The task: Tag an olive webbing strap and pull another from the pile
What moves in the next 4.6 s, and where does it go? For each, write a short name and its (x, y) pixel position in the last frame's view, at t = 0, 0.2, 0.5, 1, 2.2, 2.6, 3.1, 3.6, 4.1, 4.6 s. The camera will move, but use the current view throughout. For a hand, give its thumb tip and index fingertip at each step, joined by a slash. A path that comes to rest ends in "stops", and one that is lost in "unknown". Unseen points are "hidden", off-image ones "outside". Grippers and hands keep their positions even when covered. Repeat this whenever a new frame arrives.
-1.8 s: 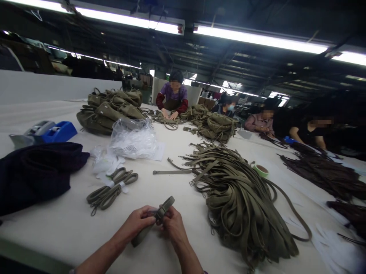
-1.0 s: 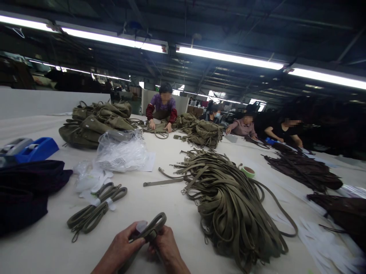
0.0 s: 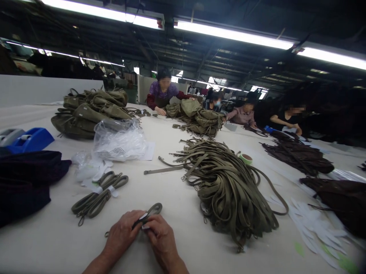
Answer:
white paper tag: (144, 218) (145, 215) (143, 214) (142, 216) (140, 216) (140, 217) (139, 219) (142, 224) stops
left hand: (140, 221)/(145, 214) (138, 221)/(142, 213) (138, 220)/(141, 210) (136, 222)/(141, 209) (135, 223)/(139, 207) (135, 223)/(139, 211) (135, 224)/(140, 212) (137, 225)/(142, 215) stops
right hand: (147, 230)/(141, 228) (146, 220)/(142, 219) (144, 214)/(142, 216) (144, 218)/(142, 219) (144, 216)/(141, 216) (143, 214)/(141, 217) (145, 217)/(142, 205) (145, 210)/(139, 208) (140, 213)/(143, 214) (144, 211)/(140, 212)

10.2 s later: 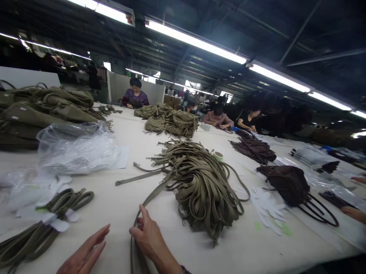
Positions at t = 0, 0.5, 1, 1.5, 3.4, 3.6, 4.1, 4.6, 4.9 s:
olive webbing strap with metal clips: (174, 202) (133, 231) (106, 229) (104, 227) (111, 234) (105, 234) (107, 231) (129, 259) (131, 248)

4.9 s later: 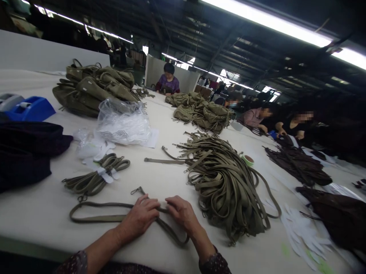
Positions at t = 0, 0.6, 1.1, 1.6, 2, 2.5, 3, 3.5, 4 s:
left hand: (153, 216)/(157, 219) (149, 217)/(152, 217) (146, 217)/(151, 217) (145, 214)/(154, 208) (147, 215)/(151, 214) stops
right hand: (170, 209)/(166, 203) (182, 226)/(182, 229) (194, 228)/(196, 228) (199, 230)/(199, 232) (201, 233)/(200, 235) (203, 233)/(204, 236) (195, 237)/(193, 231) (195, 233)/(193, 233) (168, 225)/(169, 219)

